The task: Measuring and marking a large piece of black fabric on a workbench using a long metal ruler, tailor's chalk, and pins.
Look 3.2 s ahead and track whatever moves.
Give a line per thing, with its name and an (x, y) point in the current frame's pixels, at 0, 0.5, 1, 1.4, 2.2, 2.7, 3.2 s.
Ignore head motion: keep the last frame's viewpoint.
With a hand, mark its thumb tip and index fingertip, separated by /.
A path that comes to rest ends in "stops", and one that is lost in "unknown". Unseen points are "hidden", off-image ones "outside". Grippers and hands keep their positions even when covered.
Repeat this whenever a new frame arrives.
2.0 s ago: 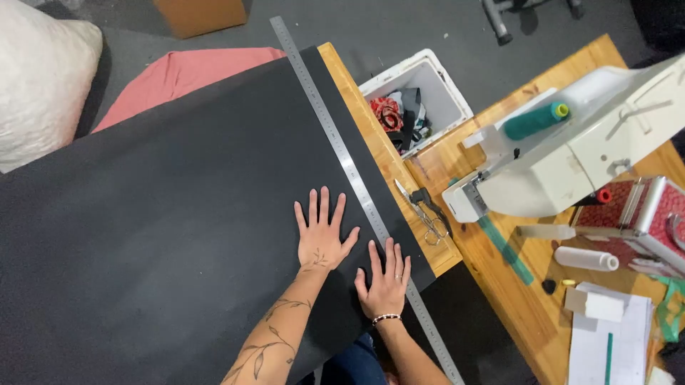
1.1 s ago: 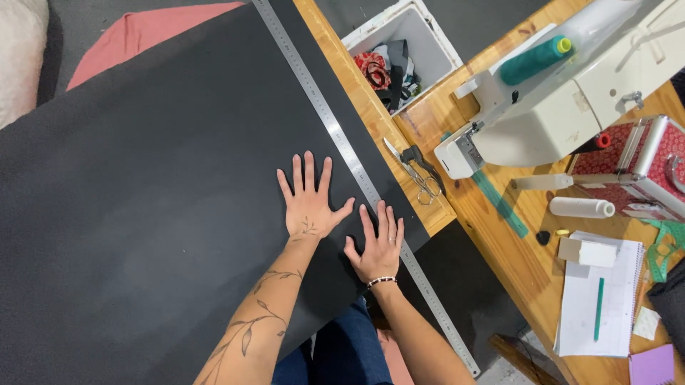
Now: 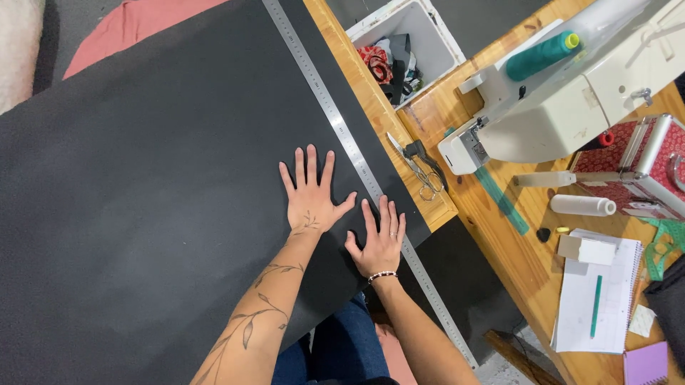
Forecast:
long metal ruler: (354, 156) (356, 156) (356, 157) (358, 158) (370, 178) (365, 165) (364, 165)
left hand: (353, 193)/(332, 150) (354, 193)/(332, 152) (354, 193)/(332, 151) (354, 193)/(332, 151) (332, 80)/(306, 44) stops
right hand: (350, 232)/(363, 202) (351, 231)/(363, 202) (351, 233)/(364, 203) (352, 231)/(367, 203) (377, 251)/(399, 227) stops

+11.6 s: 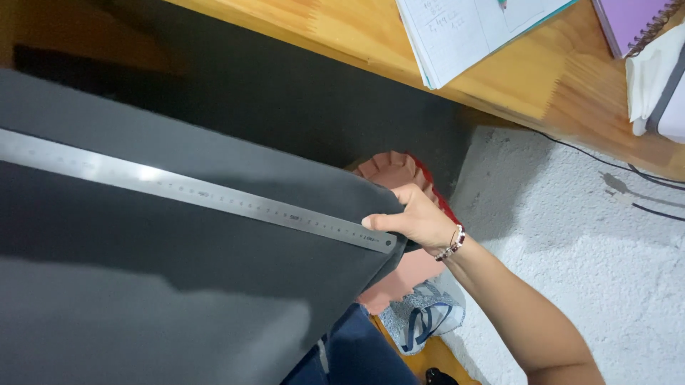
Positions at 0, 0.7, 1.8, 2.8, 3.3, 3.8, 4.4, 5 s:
long metal ruler: (118, 170) (202, 201) (155, 200) (250, 205) (252, 207) (289, 225) stops
large black fabric sheet: (150, 257) (185, 314) (222, 344) (241, 347) (262, 356) (258, 355) (253, 350) (258, 344)
right hand: (356, 222)/(359, 215) (374, 227)/(370, 215) (371, 231)/(376, 215) (490, 271)/(493, 274) (524, 286)/(514, 294) (522, 283)/(507, 295) (523, 281)/(509, 285) (523, 280)/(507, 283)

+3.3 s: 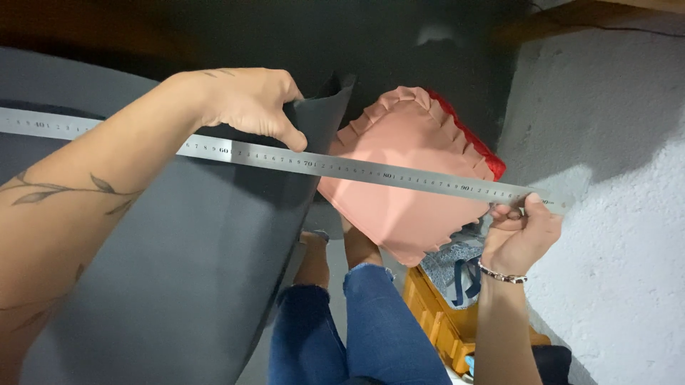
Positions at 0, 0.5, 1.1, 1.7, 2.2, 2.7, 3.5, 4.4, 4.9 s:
long metal ruler: (214, 150) (213, 147) (214, 145) (219, 147) (220, 146) (215, 147) (229, 149) (232, 149) (237, 145)
large black fabric sheet: (161, 251) (159, 251) (160, 249) (165, 244) (165, 244) (173, 232) (217, 239) (220, 246) (219, 246)
left hand: (296, 153)/(287, 149) (296, 148)/(285, 148) (297, 150)/(280, 143) (297, 151)/(280, 145) (298, 152)/(270, 134) (296, 155)/(267, 146) (301, 152)/(273, 139) (307, 151)/(288, 151) (313, 146)/(296, 146)
right hand: (530, 199)/(517, 209) (525, 193)/(506, 210) (524, 190)/(507, 198) (523, 190)/(505, 196) (529, 196)/(517, 200) (358, 122)/(346, 100) (435, 193)/(458, 185) (441, 192)/(478, 179) (445, 188)/(476, 182)

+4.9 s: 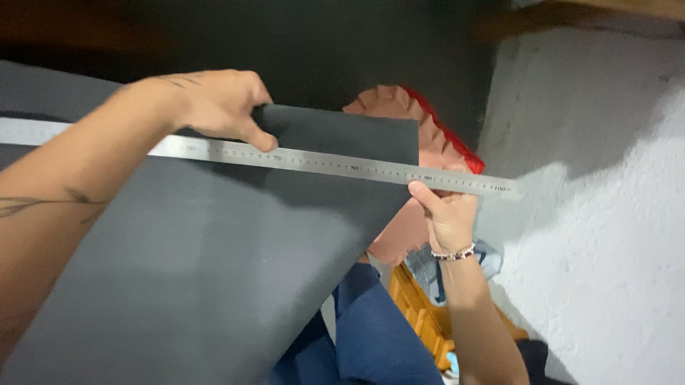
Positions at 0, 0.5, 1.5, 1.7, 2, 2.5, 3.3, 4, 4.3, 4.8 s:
long metal ruler: (193, 149) outside outside outside outside hidden hidden hidden hidden hidden
large black fabric sheet: (177, 251) (76, 249) outside stops
left hand: (270, 148)/(253, 148) (92, 116)/(34, 75) outside outside outside outside outside outside outside outside
right hand: (410, 186)/(439, 178) (410, 168)/(418, 159) (370, 128)/(365, 121) (278, 119)/(279, 109) (220, 101)/(216, 94) (161, 78)/(155, 74) (296, 83)/(304, 52) outside outside outside

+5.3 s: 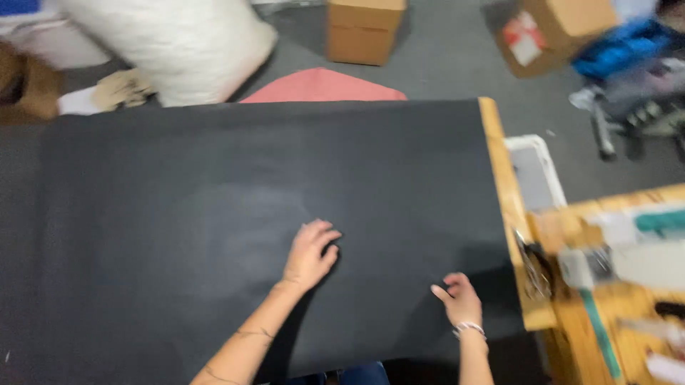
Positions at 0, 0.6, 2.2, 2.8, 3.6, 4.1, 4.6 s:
large black fabric sheet: (268, 235) (268, 235) (301, 235) (313, 237) (305, 256) (302, 238) (317, 217)
left hand: (335, 248)/(338, 235) (233, 234)/(206, 213) outside outside outside outside unknown
right hand: (433, 288)/(445, 284) (441, 289)/(454, 286) (520, 281)/(544, 236) (546, 301)/(571, 306) (556, 316)/(582, 330) (546, 316)/(560, 317) (540, 314)/(557, 315)

